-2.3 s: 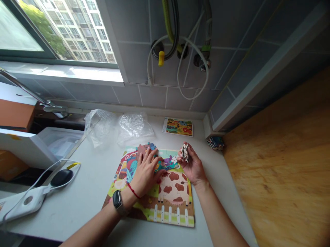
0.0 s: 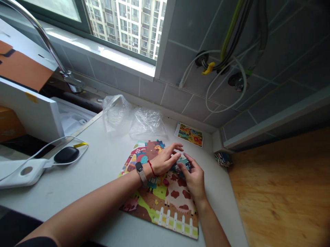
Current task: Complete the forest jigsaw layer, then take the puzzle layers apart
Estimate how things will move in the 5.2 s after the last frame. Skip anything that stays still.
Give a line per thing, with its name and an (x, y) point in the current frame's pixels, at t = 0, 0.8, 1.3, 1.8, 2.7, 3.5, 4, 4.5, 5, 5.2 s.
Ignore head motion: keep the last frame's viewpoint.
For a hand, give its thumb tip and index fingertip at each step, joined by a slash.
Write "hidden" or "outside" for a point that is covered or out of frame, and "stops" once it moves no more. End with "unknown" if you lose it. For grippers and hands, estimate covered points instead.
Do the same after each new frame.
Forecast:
stack of colorful jigsaw pieces: (184, 163) (184, 169) (178, 168) (176, 168) (176, 168) (178, 168) (179, 168) (174, 172) (179, 167) (180, 167)
blue and brown jigsaw pieces: (151, 154) (151, 155) (153, 160) (149, 175) (148, 178) (147, 185) (147, 185) (148, 185) stops
left hand: (180, 154)/(183, 147) (183, 154)/(184, 156) (158, 168)/(160, 142) (160, 170)/(168, 154) (161, 161)/(166, 152) (167, 171)/(175, 163) (168, 164)/(176, 152) (161, 182)/(176, 153) (164, 179)/(171, 166) (163, 177)/(169, 169)
right hand: (180, 161)/(183, 152) (175, 167)/(179, 157) (174, 168)/(177, 160) (174, 168)/(177, 161) (171, 169)/(174, 161) (177, 169)/(180, 159) (178, 169)/(181, 161) (172, 172)/(174, 166) (176, 167)/(180, 159) (173, 168)/(179, 158)

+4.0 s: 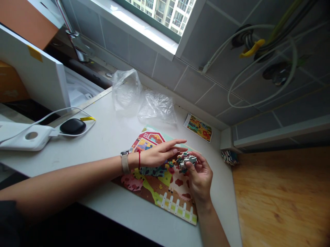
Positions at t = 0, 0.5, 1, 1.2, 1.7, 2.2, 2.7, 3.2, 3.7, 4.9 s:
blue and brown jigsaw pieces: (154, 171) (154, 171) (154, 171) (154, 170) (154, 169) (154, 167) (153, 167) (153, 170) (153, 162) (151, 163)
left hand: (179, 153)/(189, 143) (168, 170)/(191, 144) (170, 167)/(179, 156) (169, 166)/(176, 158) (168, 164)/(175, 158) (167, 165)/(178, 159) (166, 161)/(181, 153) (167, 157)/(184, 156) (153, 170)/(170, 148) (149, 166)/(161, 149)
right hand: (187, 161)/(190, 153) (181, 163)/(183, 157) (184, 158)/(189, 151) (181, 159)/(187, 150) (186, 158)/(192, 150) (187, 158)/(189, 150) (184, 160)/(184, 148) (177, 163)/(180, 148) stops

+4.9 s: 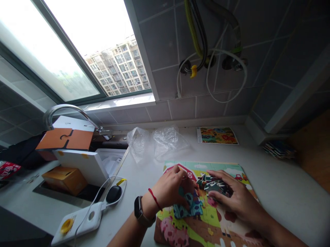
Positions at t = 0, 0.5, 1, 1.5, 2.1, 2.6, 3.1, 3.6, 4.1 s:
blue and brown jigsaw pieces: (188, 202) (188, 202) (188, 201) (186, 193) (186, 194) (186, 195) (186, 196) (188, 198) (189, 201)
left hand: (186, 207)/(187, 181) (188, 209)/(185, 181) (188, 208)/(185, 181) (185, 180)/(180, 172) (180, 174)/(174, 179) (173, 198)/(175, 176) (175, 195)/(177, 178) (180, 210)/(180, 192) (175, 210)/(179, 189)

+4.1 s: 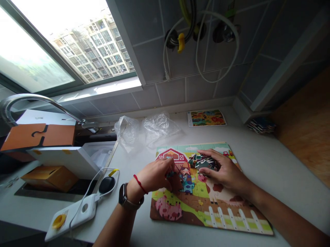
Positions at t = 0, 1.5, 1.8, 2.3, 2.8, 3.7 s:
blue and brown jigsaw pieces: (181, 180) (188, 180) (197, 174) hidden hidden hidden
left hand: (169, 190)/(172, 172) (187, 190)/(193, 174) (203, 181)/(197, 165) (198, 172)/(191, 149) (198, 178)/(197, 151) (200, 178)/(198, 149)
right hand: (200, 167)/(196, 152) (200, 167)/(196, 151) (200, 167)/(196, 151) (205, 169)/(194, 152) (197, 175)/(196, 153) (199, 173)/(199, 155)

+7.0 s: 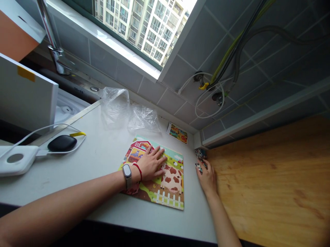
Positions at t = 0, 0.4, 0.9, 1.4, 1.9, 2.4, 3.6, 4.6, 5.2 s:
bunch of farm jigsaw pieces: (178, 159) (178, 159) (177, 159) (179, 159) (181, 159) (180, 168) (174, 158) (170, 167) (172, 165)
left hand: (165, 172)/(166, 159) (165, 171)/(166, 159) (165, 171)/(166, 158) (165, 168)/(165, 154) (163, 169)/(166, 154) (163, 168)/(165, 154) (160, 168)/(165, 156) (161, 169)/(165, 157) (162, 168)/(165, 151)
right hand: (197, 166)/(197, 161) (198, 163)/(198, 158) (172, 162)/(173, 155) (176, 159)/(178, 152) (180, 155)/(181, 153) (181, 162)/(180, 160) (172, 158)/(175, 148) (170, 167)/(173, 161) (174, 163)/(175, 161)

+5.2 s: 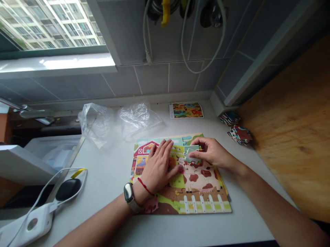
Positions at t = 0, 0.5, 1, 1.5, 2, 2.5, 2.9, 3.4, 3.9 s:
bunch of farm jigsaw pieces: (192, 154) (198, 171) (201, 178) (201, 183) (200, 168) (197, 143) (193, 146) (199, 138) (194, 158)
left hand: (179, 164)/(174, 143) (181, 165)/(174, 144) (181, 165)/(174, 146) (181, 165)/(174, 146) (173, 156)/(174, 144) (178, 162)/(177, 154) (182, 170)/(179, 156) (182, 169)/(183, 157) (182, 168)/(179, 154)
right hand: (188, 155)/(191, 149) (196, 173)/(191, 160) (197, 182)/(199, 175) (199, 188)/(197, 176) (194, 173)/(195, 160) (193, 143)/(200, 134) (190, 146)/(197, 138) (195, 138)/(202, 132) (188, 161)/(189, 152)

